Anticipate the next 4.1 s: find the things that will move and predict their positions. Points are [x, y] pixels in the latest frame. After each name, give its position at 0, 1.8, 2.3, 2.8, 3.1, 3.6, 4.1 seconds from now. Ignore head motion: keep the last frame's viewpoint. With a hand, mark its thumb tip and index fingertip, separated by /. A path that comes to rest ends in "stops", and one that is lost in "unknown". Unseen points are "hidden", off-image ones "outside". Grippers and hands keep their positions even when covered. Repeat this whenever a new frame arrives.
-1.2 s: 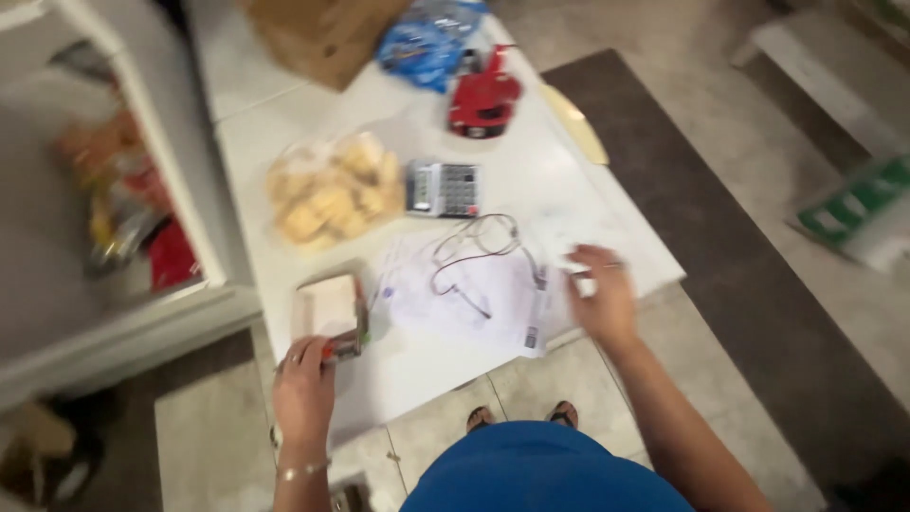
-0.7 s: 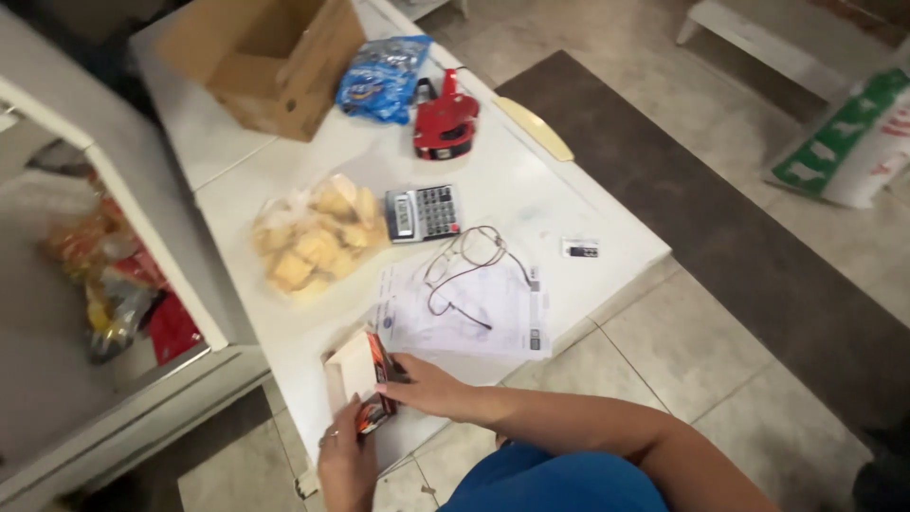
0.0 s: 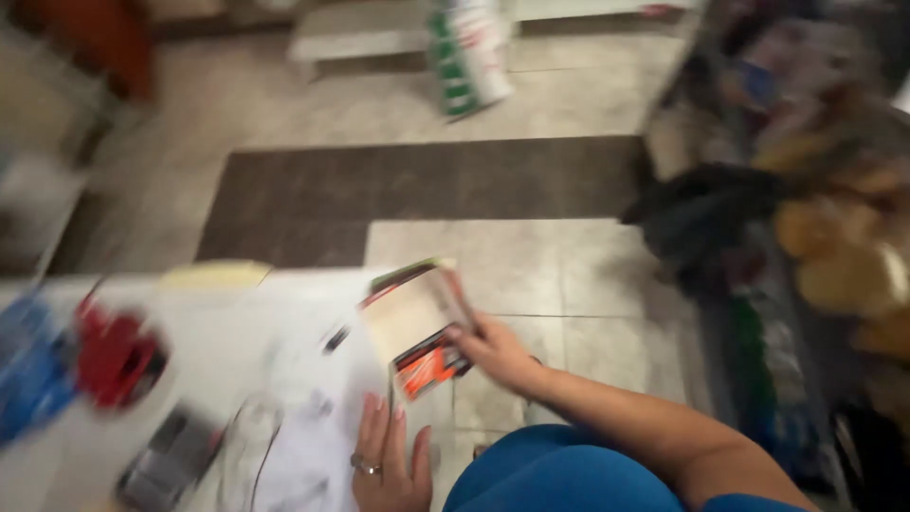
small orange and black cardboard box: [418, 327] [663, 215] [658, 205] [652, 194] hidden hidden hidden
black plastic bag: [707, 225] [707, 225] [667, 172] [662, 205] [685, 217] hidden hidden
left hand: [427, 429]/[399, 412] [667, 194]/[685, 191] [661, 182]/[687, 190] [647, 174]/[675, 175] [627, 211]/[648, 214] [559, 261]/[567, 287] [487, 276]/[482, 299]
right hand: [450, 330]/[446, 329] [657, 234]/[656, 249] unknown

